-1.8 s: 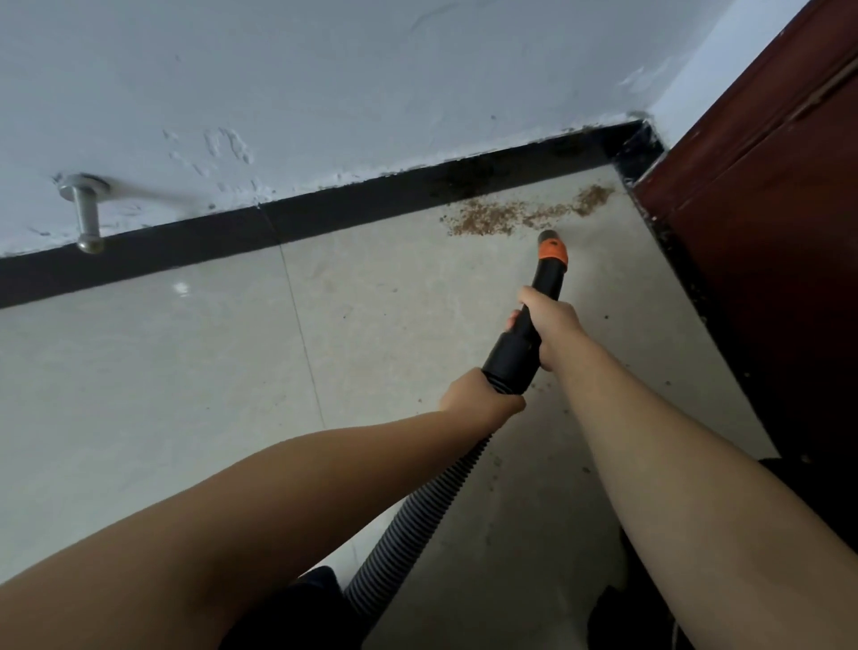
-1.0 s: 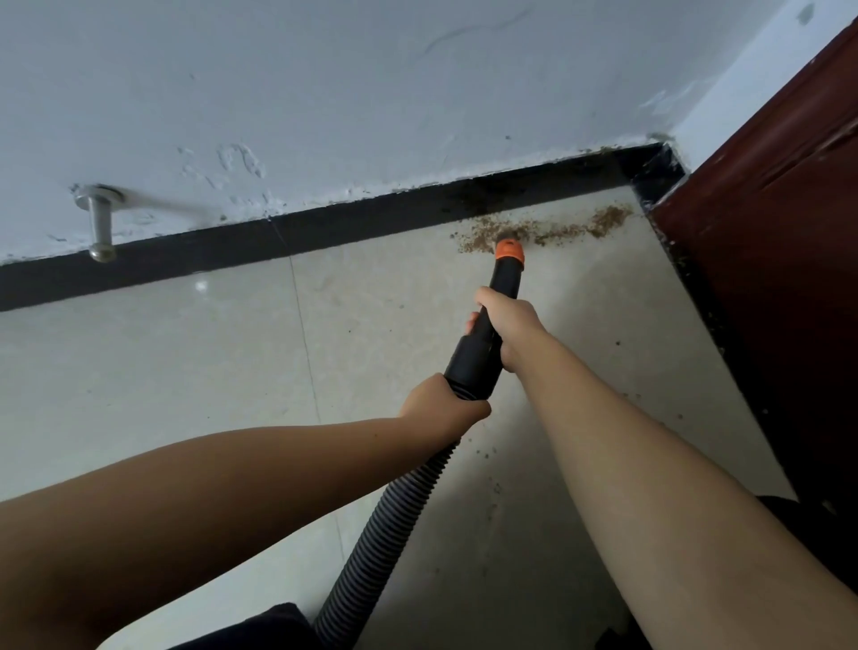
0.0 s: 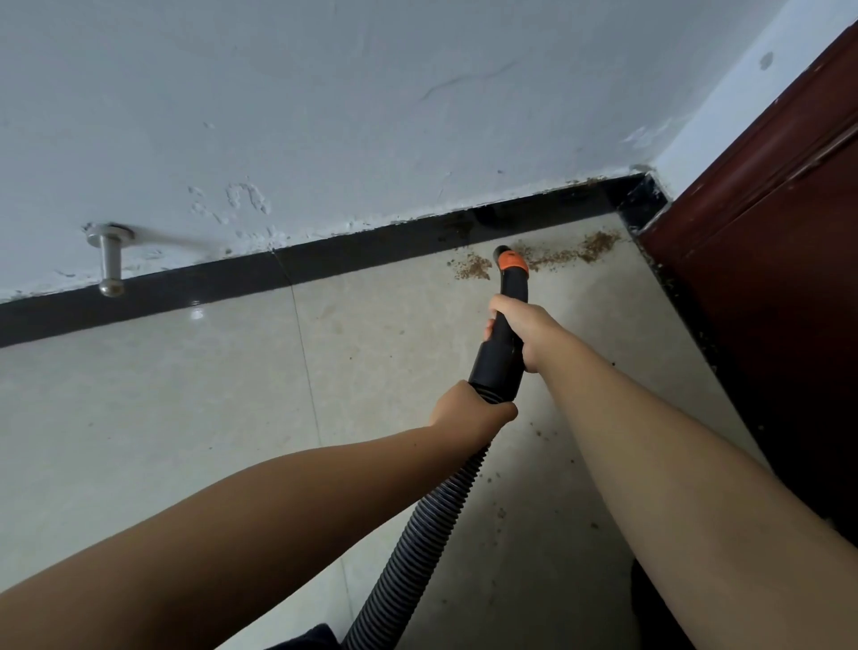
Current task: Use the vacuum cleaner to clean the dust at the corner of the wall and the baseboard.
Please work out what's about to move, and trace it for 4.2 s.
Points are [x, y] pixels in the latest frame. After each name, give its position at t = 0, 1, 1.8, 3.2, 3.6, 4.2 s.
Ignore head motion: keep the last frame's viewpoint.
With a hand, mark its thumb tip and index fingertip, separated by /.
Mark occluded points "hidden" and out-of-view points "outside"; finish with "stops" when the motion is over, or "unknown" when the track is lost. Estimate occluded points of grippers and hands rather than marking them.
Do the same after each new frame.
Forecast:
ribbed vacuum hose with black and orange nozzle: [496, 374] [472, 390] [471, 398] [534, 391] [569, 376] [543, 362]
left hand: [508, 413]/[492, 410] [489, 426]/[476, 416] [489, 436]/[477, 430] [552, 426]/[537, 421] [582, 413]/[563, 401] [555, 395]/[537, 385]
right hand: [483, 313]/[487, 316] [452, 329]/[457, 330] [448, 337]/[454, 337] [520, 324]/[522, 330] [561, 314]/[563, 323] [529, 304]/[535, 305]

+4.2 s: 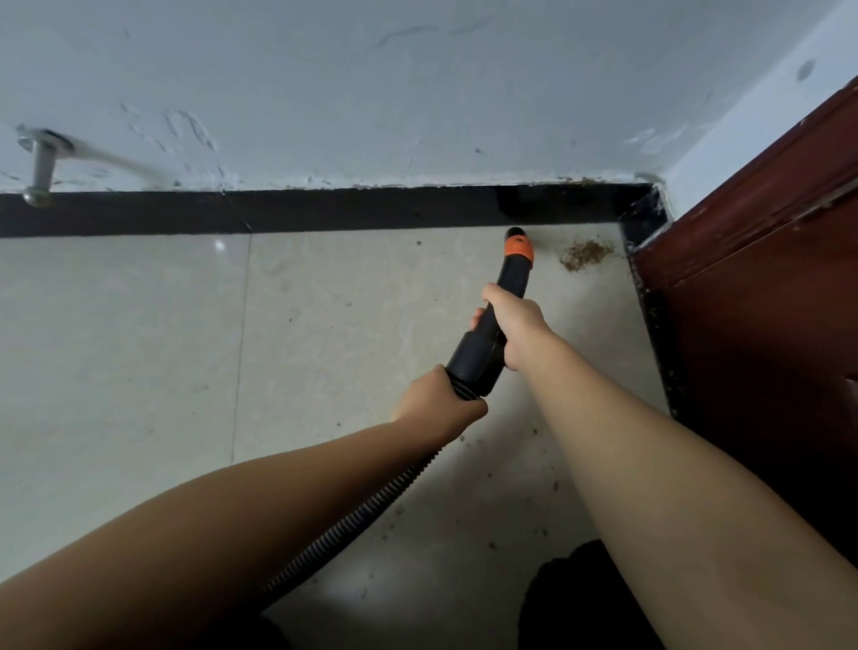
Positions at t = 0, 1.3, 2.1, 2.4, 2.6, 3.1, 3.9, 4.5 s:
ribbed vacuum hose with black and orange nozzle: [475, 366] [507, 353] [519, 350] [547, 349] [558, 332] [531, 332] [520, 348] [517, 384]
left hand: [475, 404]/[460, 389] [504, 389]/[489, 376] [515, 383]/[501, 370] [541, 381]/[528, 367] [553, 365]/[535, 348] [528, 364]/[512, 349] [518, 382]/[503, 367] [517, 417]/[499, 400]
right hand: [477, 302]/[483, 304] [526, 291]/[525, 298] [545, 291]/[543, 299] [572, 291]/[572, 299] [575, 276]/[577, 283] [549, 274]/[548, 280] [545, 286]/[544, 293] [530, 317]/[534, 321]

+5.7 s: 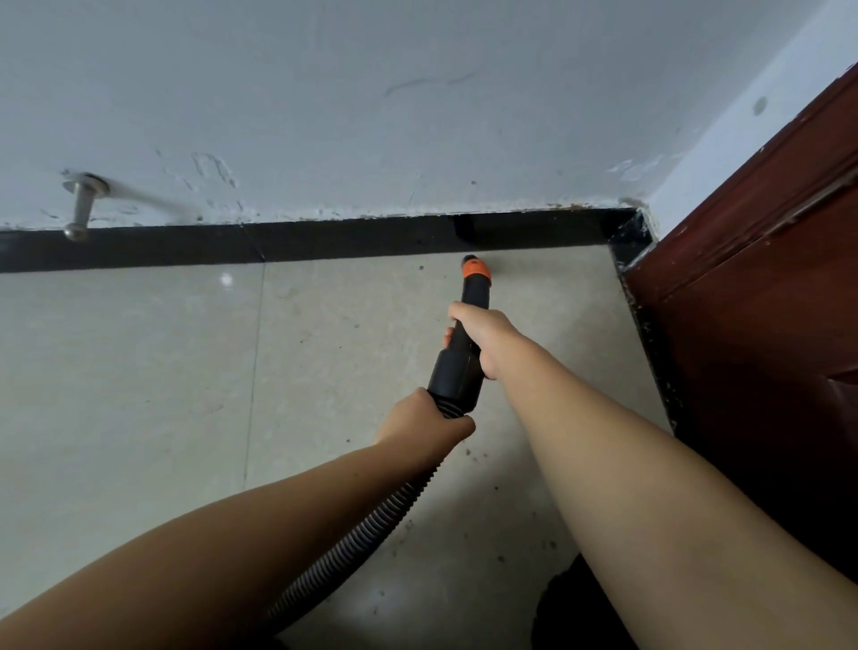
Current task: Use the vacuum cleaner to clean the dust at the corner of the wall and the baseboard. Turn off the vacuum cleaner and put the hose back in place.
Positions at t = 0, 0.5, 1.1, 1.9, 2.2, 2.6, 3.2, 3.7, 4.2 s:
ribbed vacuum hose with black and orange nozzle: [454, 382] [484, 385] [407, 359] hidden hidden hidden hidden hidden hidden
left hand: [462, 423]/[446, 414] [483, 424]/[469, 409] [387, 438]/[344, 415] unknown
right hand: [445, 322]/[451, 324] [488, 325]/[491, 329] [408, 233]/[419, 245] unknown

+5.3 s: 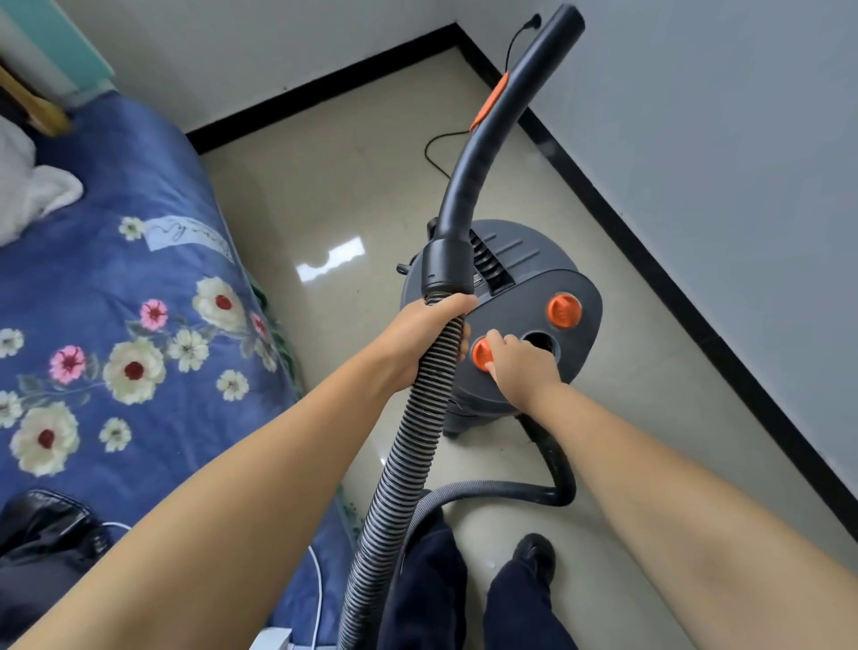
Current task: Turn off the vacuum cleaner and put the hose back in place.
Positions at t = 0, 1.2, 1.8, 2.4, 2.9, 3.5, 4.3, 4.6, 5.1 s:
ribbed vacuum hose with black and orange nozzle: [446, 275] [851, 241] outside outside outside [681, 56] [525, 145] [492, 137] [472, 158]
left hand: [476, 305]/[465, 316] [820, 419]/[792, 402] outside outside outside outside [466, 114]/[472, 115] [422, 152]/[417, 160] [508, 187]/[509, 189]
right hand: [494, 357]/[493, 335] outside outside outside outside [759, 236]/[815, 271] [605, 148]/[591, 175] [539, 106]/[529, 118] [447, 132]/[452, 148]

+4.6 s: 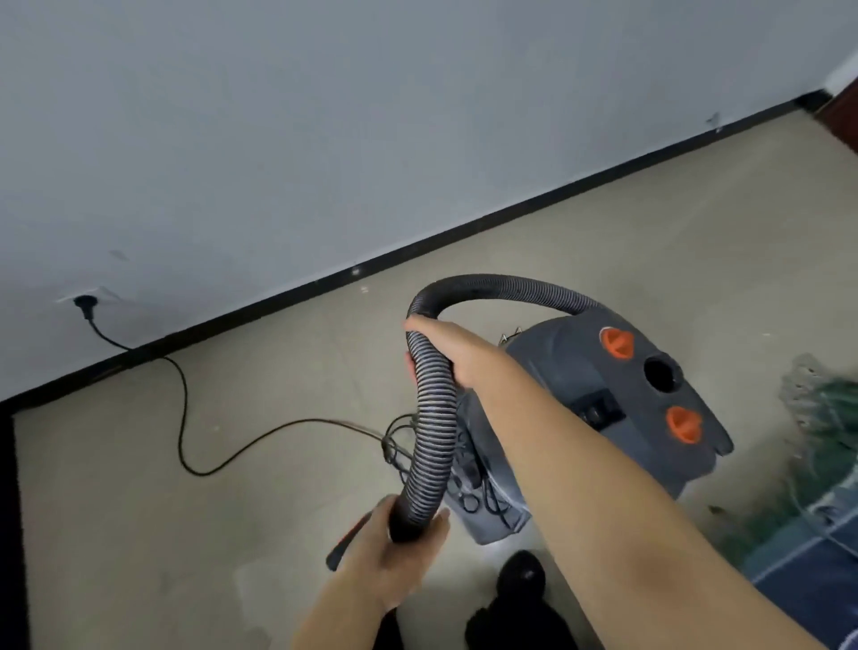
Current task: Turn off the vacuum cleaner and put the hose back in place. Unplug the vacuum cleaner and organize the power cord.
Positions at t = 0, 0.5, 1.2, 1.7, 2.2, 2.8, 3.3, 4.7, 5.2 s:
ribbed vacuum hose with black and orange nozzle: [434, 395] [454, 425] [477, 472] [490, 476] [484, 453] stops
black power cord with plug: [201, 473] [201, 473] [201, 473] [201, 473] [201, 473] [201, 473] [201, 473] [169, 375] [115, 310]
left hand: [411, 496]/[424, 505] [466, 381]/[457, 380] [471, 400]/[450, 388] [465, 402]/[442, 392] [456, 395]/[441, 383] outside outside [66, 324]/[54, 287] outside
right hand: [399, 332]/[406, 346] [439, 460]/[442, 452] [487, 515]/[500, 514] [493, 498]/[510, 513] [551, 467]/[553, 449] [188, 370]/[206, 333] outside [96, 313]/[87, 327] outside

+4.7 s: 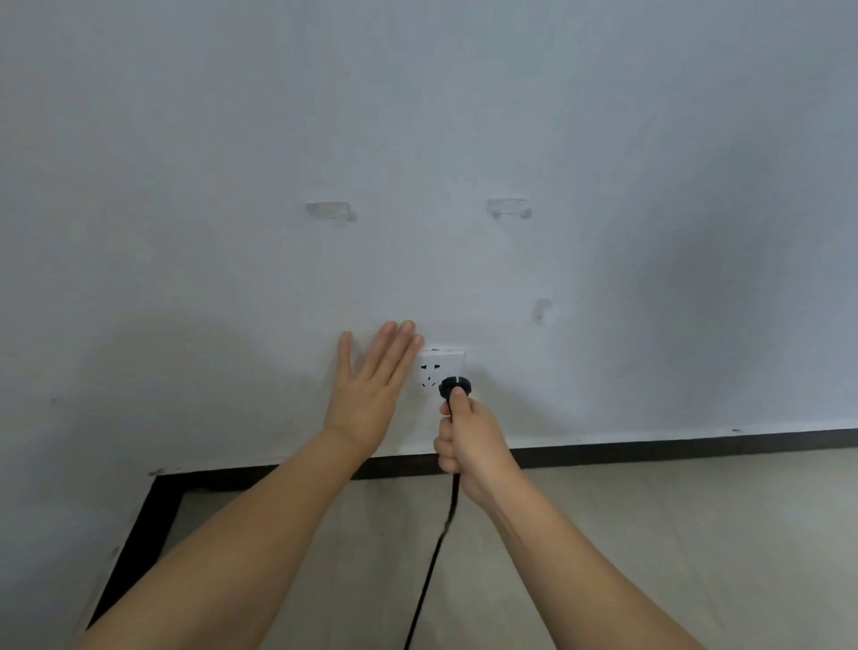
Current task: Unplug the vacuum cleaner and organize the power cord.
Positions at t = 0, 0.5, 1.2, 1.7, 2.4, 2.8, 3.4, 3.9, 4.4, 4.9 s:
black power cord with plug: [444, 532] [585, 414] hidden hidden hidden hidden hidden hidden hidden hidden
left hand: [366, 392]/[408, 329] [748, 359]/[781, 436] unknown
right hand: [455, 392]/[441, 412] outside unknown

